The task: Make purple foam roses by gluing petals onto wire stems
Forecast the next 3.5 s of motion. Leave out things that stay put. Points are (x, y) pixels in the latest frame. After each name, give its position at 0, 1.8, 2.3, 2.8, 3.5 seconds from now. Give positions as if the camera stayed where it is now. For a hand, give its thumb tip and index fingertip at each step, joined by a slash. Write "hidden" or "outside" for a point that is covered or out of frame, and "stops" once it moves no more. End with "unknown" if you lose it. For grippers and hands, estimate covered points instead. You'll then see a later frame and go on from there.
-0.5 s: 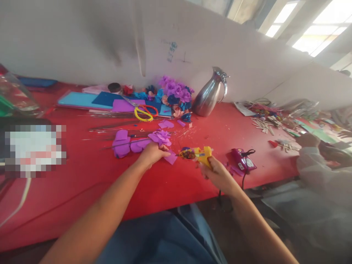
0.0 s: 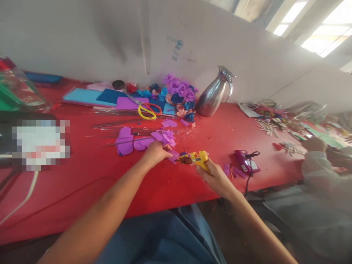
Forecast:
yellow hot glue gun: (199, 158) (206, 132) (209, 134) stops
purple foam rose on a wire stem: (164, 138) (160, 134) (164, 136) (157, 128) (157, 127)
purple foam petal: (174, 156) (170, 147) (169, 150) (169, 141) (178, 126)
left hand: (170, 156)/(169, 155) (168, 146)/(167, 141) (168, 147)/(168, 143) (167, 136)/(163, 134) (161, 133)/(160, 131)
right hand: (196, 167)/(197, 167) (200, 131)/(201, 131) (168, 146)/(165, 149) (172, 136)/(168, 138) (182, 122)/(180, 124)

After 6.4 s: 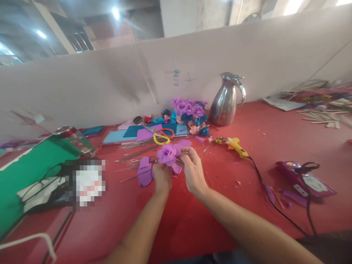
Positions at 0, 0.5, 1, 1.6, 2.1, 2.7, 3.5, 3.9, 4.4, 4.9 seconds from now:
purple foam rose on a wire stem: hidden (167, 156) (168, 157) (170, 155) (165, 147) (175, 147) (172, 151) (172, 154) stops
right hand: (181, 156)/(180, 153) (175, 160)/(176, 154) (177, 163)/(170, 159) (178, 162)/(175, 163) (180, 158)/(175, 154) (175, 156)/(176, 158) (178, 160)/(177, 164) (177, 163)/(176, 166) (178, 165)/(175, 167) (181, 159)/(178, 159)

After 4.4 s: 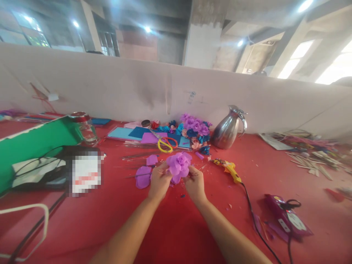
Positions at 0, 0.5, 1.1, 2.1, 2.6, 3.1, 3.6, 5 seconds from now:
purple foam rose on a wire stem: (179, 165) (177, 164) (186, 174) (182, 159) (177, 158) (181, 160) (182, 160) (175, 161)
left hand: (178, 168)/(179, 163) (176, 167)/(178, 161) (183, 176)/(190, 171) (181, 167)/(178, 167) (179, 164)/(175, 164) (182, 166)/(179, 167) (181, 166)/(178, 168) (176, 166)/(175, 170)
right hand: (181, 174)/(178, 175) (186, 169)/(183, 168) (193, 159)/(191, 168) (196, 160)/(196, 159) (183, 169)/(180, 168) (186, 164)/(186, 162) (185, 167)/(183, 163) (193, 164)/(193, 162)

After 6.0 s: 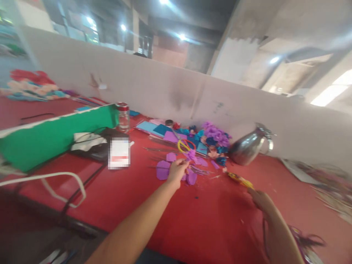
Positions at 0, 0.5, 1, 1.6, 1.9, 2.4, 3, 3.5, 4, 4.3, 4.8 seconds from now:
yellow hot glue gun: (245, 183) (244, 163) (222, 175) (216, 174) (216, 174) (216, 174) (222, 175) (246, 190) (247, 194) stops
right hand: (247, 190)/(252, 197) (235, 175)/(234, 171) (213, 182)/(214, 177) (211, 181)/(208, 176) (211, 181)/(208, 177) (211, 181)/(208, 177) (218, 180)/(215, 179) (247, 194)/(251, 191) (194, 177)/(190, 160) (195, 177)/(192, 159) (198, 175)/(196, 164)

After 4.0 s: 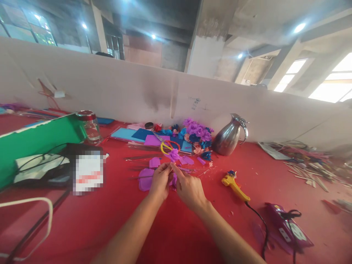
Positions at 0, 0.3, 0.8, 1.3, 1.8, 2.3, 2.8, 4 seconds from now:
purple foam rose on a wire stem: (174, 156) (176, 157) (177, 157) (186, 160) (186, 164) (185, 167) (176, 159) (179, 161)
left hand: (177, 165)/(172, 166) (178, 166)/(174, 168) (179, 164)/(176, 166) (185, 170)/(182, 172) (184, 170)/(183, 167) (185, 172)/(185, 167) (181, 165)/(179, 164) (184, 168)/(182, 166)
right hand: (180, 180)/(173, 163) (181, 180)/(175, 162) (183, 178)/(179, 166) (183, 169)/(182, 170) (186, 171)/(184, 175) (187, 176)/(185, 179) (189, 172)/(185, 170) (184, 175)/(181, 173)

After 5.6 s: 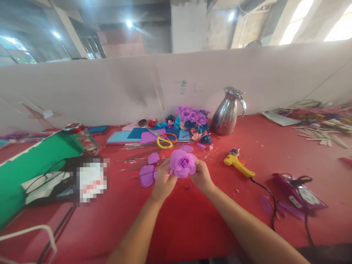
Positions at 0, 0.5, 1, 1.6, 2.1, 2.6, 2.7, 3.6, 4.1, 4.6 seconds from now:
yellow hot glue gun: (235, 163) (235, 163) (235, 163) (234, 161) (232, 160) (198, 164) (192, 169) (194, 166) stops
purple foam rose on a wire stem: (183, 163) (180, 154) (176, 155) (164, 148) (158, 149) (160, 148) (163, 148) (170, 150) stops
left hand: (183, 169)/(181, 167) (180, 162)/(182, 164) (180, 163)/(181, 165) (169, 157)/(169, 159) (162, 155)/(161, 160) (162, 155)/(162, 160) (165, 155)/(165, 161) (171, 157)/(170, 161) stops
right hand: (183, 167)/(180, 172) (176, 167)/(176, 169) (175, 169)/(175, 172) (217, 156)/(217, 151) (236, 166)/(237, 164) (189, 168)/(190, 164) (184, 174)/(186, 171) (186, 170)/(189, 169) (186, 169)/(191, 169) (187, 169)/(192, 170)

